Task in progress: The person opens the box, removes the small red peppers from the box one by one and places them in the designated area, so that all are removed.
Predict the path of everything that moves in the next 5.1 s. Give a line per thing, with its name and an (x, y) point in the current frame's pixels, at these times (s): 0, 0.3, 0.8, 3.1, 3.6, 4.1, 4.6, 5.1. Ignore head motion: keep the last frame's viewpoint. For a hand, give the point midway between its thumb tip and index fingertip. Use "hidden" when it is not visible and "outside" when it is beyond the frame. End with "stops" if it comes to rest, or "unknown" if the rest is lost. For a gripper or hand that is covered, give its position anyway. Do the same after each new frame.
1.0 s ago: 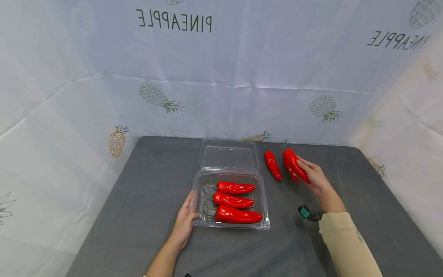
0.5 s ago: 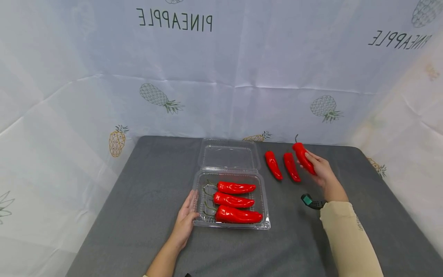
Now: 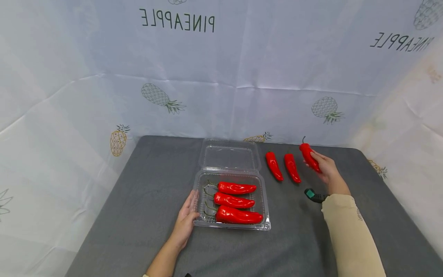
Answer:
red pepper: (309, 158) (310, 158) (308, 164) (308, 170) stops
right hand: (314, 151) (316, 153) (314, 159) (315, 161) (310, 156) (290, 165) (269, 173) (253, 187)

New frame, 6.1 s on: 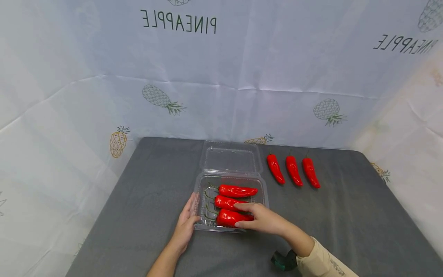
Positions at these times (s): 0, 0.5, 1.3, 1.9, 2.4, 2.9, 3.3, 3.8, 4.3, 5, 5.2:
red pepper: (237, 219) (237, 220) (238, 218) (243, 212) (249, 201) (266, 193) (282, 186) (302, 187) (319, 190) (332, 178) (334, 173)
right hand: (234, 218) (233, 222) (232, 223) (239, 215) (247, 202) (267, 188) (286, 181) (308, 183) (326, 185) (341, 174) (341, 169)

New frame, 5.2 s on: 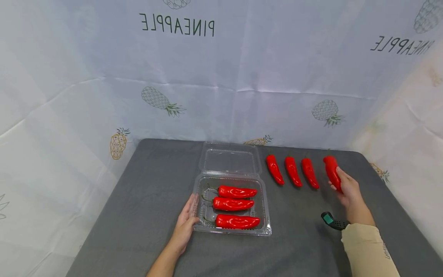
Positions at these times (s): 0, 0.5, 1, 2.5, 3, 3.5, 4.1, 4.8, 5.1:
red pepper: (333, 174) (330, 169) (327, 167) hidden (326, 174) stops

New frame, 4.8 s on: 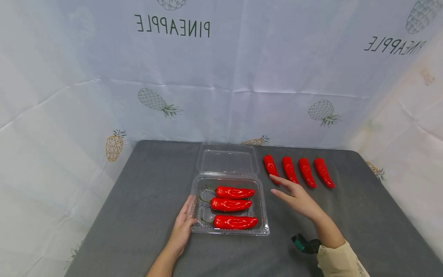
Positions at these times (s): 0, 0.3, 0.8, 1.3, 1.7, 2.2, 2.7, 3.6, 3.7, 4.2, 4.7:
red pepper: (235, 222) (235, 222) (235, 222) (235, 222) (234, 223) (232, 224) (229, 223) (231, 215) (234, 216) (243, 213) (254, 206)
right hand: (273, 186) (259, 189) (241, 202) (234, 220) (229, 223) (226, 223) (222, 223) (224, 213) (227, 212) (238, 206) (252, 197)

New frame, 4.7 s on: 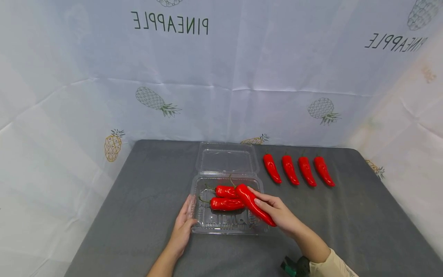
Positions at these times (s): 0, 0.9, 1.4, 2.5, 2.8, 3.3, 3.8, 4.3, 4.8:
red pepper: (254, 205) (280, 201) (276, 207) (272, 208) (271, 208) (271, 209) (272, 213) stops
right hand: (251, 197) (283, 192) (280, 197) (277, 203) (277, 202) (276, 201) (278, 188) (264, 181) (237, 191)

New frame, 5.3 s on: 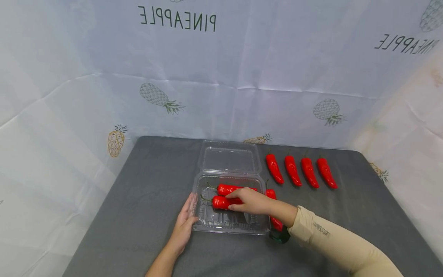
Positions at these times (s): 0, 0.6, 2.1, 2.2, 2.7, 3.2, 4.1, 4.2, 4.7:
red pepper: (230, 202) (228, 207) (240, 198) (242, 196) (248, 197) (262, 192) (289, 204) (291, 206) (296, 208)
right hand: (227, 206) (226, 210) (235, 198) (238, 197) (246, 196) (263, 188) (295, 197) (298, 198) (303, 201)

